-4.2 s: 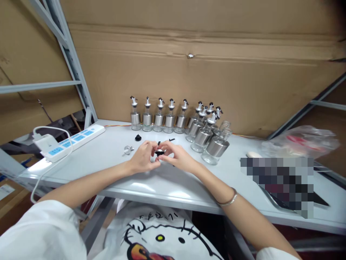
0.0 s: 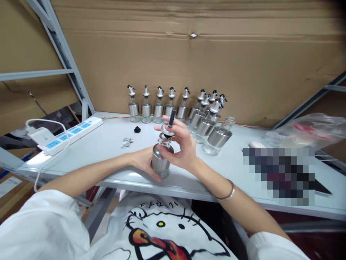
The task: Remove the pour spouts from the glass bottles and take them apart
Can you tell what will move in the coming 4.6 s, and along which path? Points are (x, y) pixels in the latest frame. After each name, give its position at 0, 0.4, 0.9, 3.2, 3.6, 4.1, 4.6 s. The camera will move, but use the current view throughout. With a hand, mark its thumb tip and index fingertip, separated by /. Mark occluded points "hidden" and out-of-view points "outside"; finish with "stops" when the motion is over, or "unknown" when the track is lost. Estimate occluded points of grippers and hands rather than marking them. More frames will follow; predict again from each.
silver pour spout with black stopper: (169, 126) (167, 128) (167, 129) (160, 130) (261, 128) (339, 85) (243, 102)
glass bottle with steel sleeve: (161, 160) (161, 159) (161, 159) (160, 152) (191, 129) (263, 107) (226, 123)
left hand: (161, 181)/(172, 160) (161, 182)/(172, 159) (161, 180)/(166, 162) (161, 174)/(168, 159) (166, 159)/(169, 143) (166, 156)/(170, 145) (167, 156)/(170, 152)
right hand: (160, 147)/(165, 129) (160, 146)/(162, 130) (161, 146)/(163, 131) (154, 159)/(153, 138) (183, 143)/(214, 137) (265, 96)/(296, 82) (227, 115)/(229, 109)

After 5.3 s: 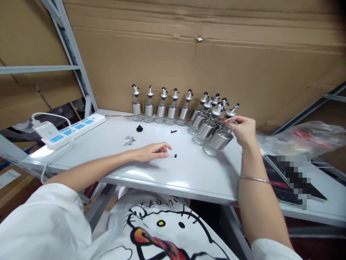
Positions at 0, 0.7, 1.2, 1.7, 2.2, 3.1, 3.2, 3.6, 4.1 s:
silver spout body: (129, 140) (129, 140) (129, 140) (129, 140) (165, 145) (167, 150) stops
left hand: (169, 155)/(171, 152) (168, 159)/(169, 155) (140, 121)/(135, 127) (137, 144)/(135, 141) (162, 152)/(163, 149) (164, 158)/(162, 155) (162, 157)/(162, 154) (168, 167)/(172, 153) (168, 163)/(173, 154)
right hand: (225, 126)/(226, 123) (242, 112)/(233, 112) (188, 149)/(183, 152) (188, 149)/(185, 152) (184, 144)/(180, 148) (171, 149)/(168, 146) (172, 149)/(169, 145) (171, 148)/(169, 145) (172, 138)/(171, 139)

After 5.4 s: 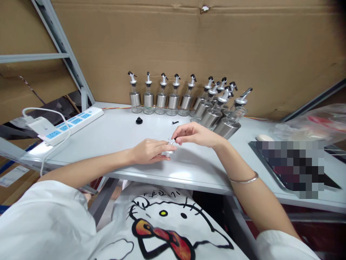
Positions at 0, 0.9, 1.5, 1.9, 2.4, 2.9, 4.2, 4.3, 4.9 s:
silver spout body: (170, 146) (171, 147) (172, 147) (172, 148) (172, 150) (172, 150) (168, 146) (167, 144) (170, 138)
black ribbed stopper: (139, 121) (139, 121) (139, 121) (139, 121) (139, 121) (139, 121) (140, 120) (140, 121) (159, 131)
left hand: (170, 159)/(175, 150) (170, 161)/(175, 152) (169, 161)/(175, 151) (169, 163)/(176, 153) (169, 164)/(176, 155) (169, 163)/(175, 155) (139, 123)/(142, 120) (140, 123)/(142, 121) (157, 136)/(155, 130)
right hand: (176, 143)/(174, 141) (174, 145)/(179, 143) (177, 140)/(174, 142) (178, 146)/(166, 144) (179, 148)/(170, 147) (178, 148)/(170, 148) (177, 142)/(170, 140) (177, 142)/(170, 139) (175, 137)/(176, 135)

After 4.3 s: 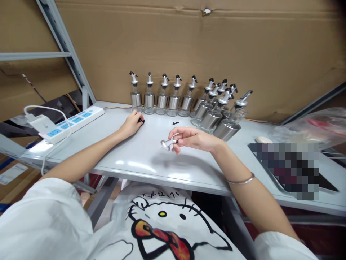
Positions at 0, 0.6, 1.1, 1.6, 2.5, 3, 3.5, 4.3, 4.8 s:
silver spout body: (168, 144) (171, 138) (171, 134) (169, 133) (167, 135) (166, 133) (167, 141) stops
black ribbed stopper: (141, 121) (160, 131) (162, 134) (162, 131) (161, 135) (160, 133) (161, 141) stops
left hand: (141, 123)/(143, 121) (158, 136)/(156, 130) (161, 139)/(156, 135) (159, 135)/(157, 132) (160, 138)/(159, 135) (161, 136)/(155, 138) (162, 143)/(157, 146) (161, 139)/(157, 143) (163, 142)/(158, 144)
right hand: (178, 142)/(170, 140) (176, 137)/(177, 135) (174, 135)/(178, 133) (172, 136)/(177, 134) (167, 138)/(167, 138) (167, 136)/(167, 136) (165, 142)/(169, 145) (166, 137)/(166, 140) (166, 139)/(166, 143)

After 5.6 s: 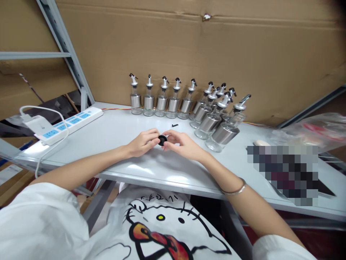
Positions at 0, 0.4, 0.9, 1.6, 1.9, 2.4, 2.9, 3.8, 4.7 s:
left hand: (160, 141)/(155, 148) (160, 143)/(155, 149) (162, 145)/(154, 148) (164, 149)/(164, 153) (161, 150)/(161, 153) (159, 150)/(156, 153) (159, 150)/(153, 153) (167, 147)/(159, 143) (164, 147)/(164, 139)
right hand: (164, 144)/(160, 140) (165, 144)/(160, 140) (168, 147)/(163, 141) (168, 148)/(163, 143) (168, 150)/(162, 143) (167, 150)/(163, 145) (168, 150)/(165, 146) (165, 142)/(167, 138) (185, 119)/(183, 119)

